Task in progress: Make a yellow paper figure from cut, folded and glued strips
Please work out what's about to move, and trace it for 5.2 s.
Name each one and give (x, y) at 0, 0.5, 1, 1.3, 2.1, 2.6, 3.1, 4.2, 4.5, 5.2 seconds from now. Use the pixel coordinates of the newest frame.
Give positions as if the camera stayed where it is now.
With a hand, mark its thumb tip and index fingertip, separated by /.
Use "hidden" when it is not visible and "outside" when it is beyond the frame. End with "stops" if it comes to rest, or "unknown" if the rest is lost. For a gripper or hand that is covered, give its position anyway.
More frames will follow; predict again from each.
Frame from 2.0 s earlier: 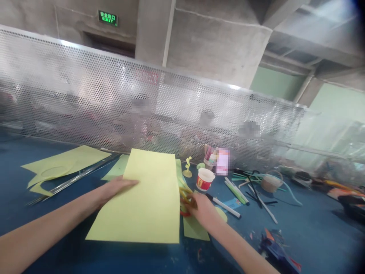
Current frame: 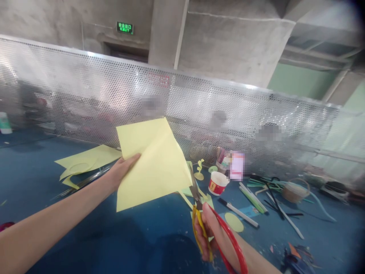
left hand: (143, 158)/(146, 156) (143, 158)/(146, 156) (144, 158)/(146, 157) (144, 158)/(146, 158) (143, 157)/(146, 158) (143, 158)/(145, 158) (143, 157)/(145, 158) (142, 158)/(145, 157) (143, 157)/(145, 156) (148, 163)/(151, 160)
right hand: (197, 202)/(200, 233) (200, 201)/(200, 232) (198, 201)/(199, 234) (199, 201)/(200, 234) (202, 200)/(199, 233) (204, 198)/(200, 233) (204, 199)/(200, 235) (200, 199)/(208, 236) (199, 199)/(208, 235) (205, 198)/(203, 230)

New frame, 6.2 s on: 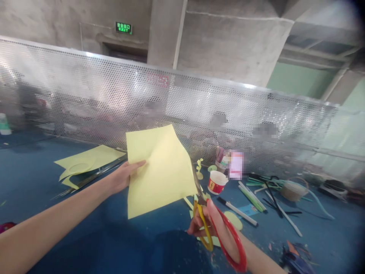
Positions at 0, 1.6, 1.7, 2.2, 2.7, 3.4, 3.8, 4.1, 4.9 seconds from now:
yellow paper sheet: (159, 170) (163, 175) (163, 175) (159, 171) (160, 174) (160, 170) (160, 171) (161, 171) (160, 179)
left hand: (147, 163)/(151, 161) (150, 170)/(156, 167) (149, 171)/(155, 166) (146, 170)/(152, 169) (147, 172)/(155, 169) (147, 173)/(156, 170) (147, 173)/(156, 171) (142, 164)/(152, 166) (144, 164)/(150, 163)

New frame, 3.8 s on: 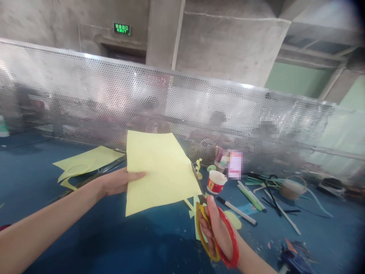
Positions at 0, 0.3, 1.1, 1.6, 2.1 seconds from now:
yellow paper sheet: (159, 171) (159, 172) (159, 180) (160, 183) (161, 183)
left hand: (146, 173)/(154, 172) (141, 165)/(151, 167) (143, 164)/(149, 163) stops

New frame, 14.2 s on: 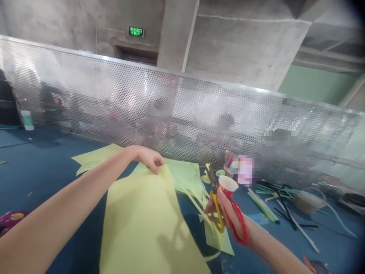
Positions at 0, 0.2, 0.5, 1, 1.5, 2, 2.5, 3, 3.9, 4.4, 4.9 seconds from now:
yellow paper sheet: (145, 225) (140, 207) (135, 190) stops
scissors with red and yellow handles: hidden (216, 218) (184, 237) (176, 237) stops
narrow yellow paper strip: hidden (211, 201) (211, 201) (237, 235) (212, 197) (219, 220) (200, 216) (198, 215) (190, 209) (187, 212) (181, 214)

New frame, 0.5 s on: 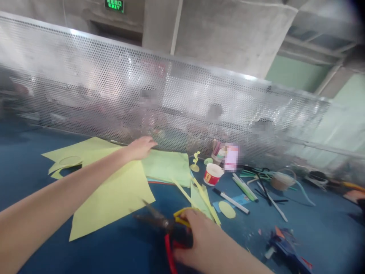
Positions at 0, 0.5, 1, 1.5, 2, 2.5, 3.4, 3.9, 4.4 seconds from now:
scissors with red and yellow handles: (170, 226) (161, 227) stops
narrow yellow paper strip: (206, 199) (220, 218) (197, 185) (203, 207) (184, 205) (182, 205) (174, 199) (170, 202) (164, 205)
left hand: (151, 151)/(158, 146) (189, 187)/(195, 182) (183, 180)/(183, 181) (182, 183)/(181, 184) (180, 179)/(178, 174) (179, 176)/(176, 172) (179, 172)/(176, 168) (183, 176)/(184, 173) (184, 177)/(188, 171)
right hand: (177, 250)/(179, 226) (208, 196)/(210, 196) (198, 175)/(195, 178) (185, 184)/(185, 186) (181, 176)/(183, 178) (181, 175)/(182, 176) (184, 180)/(181, 173) (184, 174)/(181, 174) (185, 173)/(184, 170)

